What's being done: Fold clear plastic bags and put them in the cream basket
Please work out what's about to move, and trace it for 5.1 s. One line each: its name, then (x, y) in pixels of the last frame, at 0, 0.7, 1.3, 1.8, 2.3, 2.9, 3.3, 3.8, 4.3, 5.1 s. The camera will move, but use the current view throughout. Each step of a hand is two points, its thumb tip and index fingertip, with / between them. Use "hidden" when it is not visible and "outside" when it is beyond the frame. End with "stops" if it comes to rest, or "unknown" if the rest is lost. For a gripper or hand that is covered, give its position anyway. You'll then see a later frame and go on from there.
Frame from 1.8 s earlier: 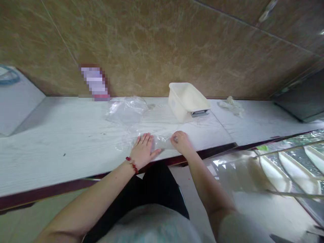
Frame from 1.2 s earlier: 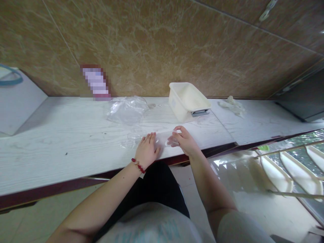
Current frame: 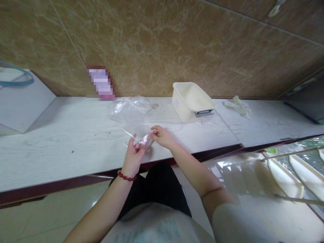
clear plastic bag: (140, 138) (142, 143) (142, 143) (142, 141) (142, 141) (144, 143) (145, 142) (143, 140) (142, 127) (144, 119)
left hand: (145, 144)/(136, 135) (137, 146)/(135, 138) (136, 142)/(135, 135) (148, 147)/(149, 140) (147, 147)/(146, 140) (145, 145)/(143, 134) (149, 155)/(148, 140) (153, 159)/(150, 144) (143, 132)/(146, 129) (139, 112)/(145, 115)
right hand: (149, 134)/(150, 130) (156, 141)/(151, 138) (155, 142)/(152, 140) (156, 142)/(153, 141) (155, 139)/(153, 137) (149, 157)/(148, 142) (158, 148)/(152, 145) (157, 146)/(154, 146) (151, 125)/(150, 125) (147, 113)/(148, 115)

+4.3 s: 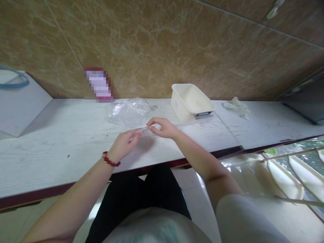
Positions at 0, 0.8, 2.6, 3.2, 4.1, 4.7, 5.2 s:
clear plastic bag: (140, 130) (142, 121) (141, 123) (141, 121) stops
left hand: (141, 135)/(144, 131) (137, 114)/(143, 117) (140, 122)/(141, 119) (136, 116)/(143, 115) (141, 118)/(142, 116) (137, 112)/(137, 118) (134, 112)/(136, 117)
right hand: (150, 127)/(148, 128) (145, 115)/(146, 117) (145, 123)/(146, 119) (148, 120)/(149, 117) (147, 116)/(146, 115) (145, 112)/(147, 119) (146, 111)/(147, 117)

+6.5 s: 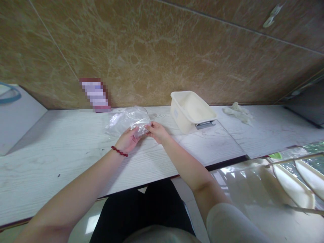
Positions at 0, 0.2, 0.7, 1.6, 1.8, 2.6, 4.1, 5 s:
clear plastic bag: (141, 128) (143, 125) (140, 128) (141, 130) (142, 131) (195, 100) hidden hidden
left hand: (139, 126)/(142, 123) (142, 130)/(141, 125) (135, 124)/(137, 122) (134, 125)/(139, 123) (133, 124)/(138, 123) (127, 120)/(135, 121) (129, 122)/(137, 124) (135, 124)/(137, 124)
right hand: (144, 125)/(148, 126) (147, 123)/(149, 124) (145, 124)/(147, 125) (145, 126)/(146, 127) (145, 126)/(147, 128) (199, 98)/(198, 97) (179, 113)/(179, 111) (159, 106)/(158, 108)

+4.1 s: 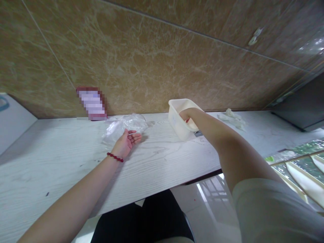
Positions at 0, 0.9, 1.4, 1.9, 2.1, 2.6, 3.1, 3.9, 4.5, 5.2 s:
clear plastic bag: (124, 126) (124, 126) (124, 126) (130, 133) (127, 133) (120, 134) (119, 134) (124, 134) (125, 134) (127, 133)
left hand: (127, 130)/(135, 132) (133, 132)/(136, 133) (126, 130)/(127, 130) (123, 131)/(125, 127) (123, 133)/(123, 124) (111, 138)/(109, 136) (114, 144)/(112, 139) (114, 131)/(112, 129) (113, 132)/(114, 131) (113, 132)/(115, 129)
right hand: (177, 120)/(177, 118) (158, 114)/(157, 116) (151, 124)/(149, 123) (139, 134)/(136, 132) (131, 143)/(128, 138) (120, 153)/(117, 143) (126, 144)/(122, 141) (135, 131)/(134, 131) (136, 128)/(135, 128) (141, 125)/(138, 125)

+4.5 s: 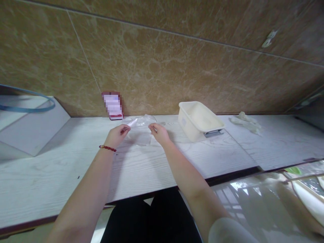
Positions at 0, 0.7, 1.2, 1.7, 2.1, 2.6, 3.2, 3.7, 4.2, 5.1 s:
left hand: (130, 129)/(130, 129) (130, 129)/(131, 127) (126, 128)/(127, 126) (133, 137)/(134, 129) (138, 145)/(138, 135) (142, 137)/(143, 136) (135, 128)/(134, 128) (129, 124)/(128, 125) stops
right hand: (149, 127)/(148, 127) (154, 124)/(151, 124) (154, 125)/(150, 125) (151, 127)/(149, 127) (154, 125)/(152, 126) (154, 124)/(153, 125) (154, 124)/(153, 123) stops

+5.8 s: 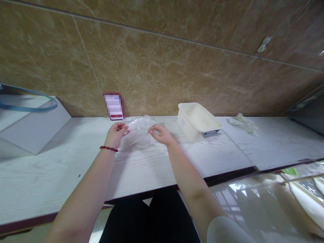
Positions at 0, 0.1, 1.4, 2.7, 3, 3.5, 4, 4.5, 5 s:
clear plastic bag: (138, 136) (138, 135) (141, 152) (138, 151) (138, 150) (141, 149) (138, 152) (136, 154) (137, 150)
left hand: (129, 127)/(125, 125) (129, 129)/(125, 126) (129, 145)/(129, 132) unknown
right hand: (150, 132)/(149, 133) (150, 133)/(149, 134) (158, 143)/(151, 136) (160, 144)/(155, 144) (160, 141)/(157, 138) (158, 140)/(158, 137) (151, 138)/(149, 137) (143, 141)/(144, 140) (142, 139)/(145, 138)

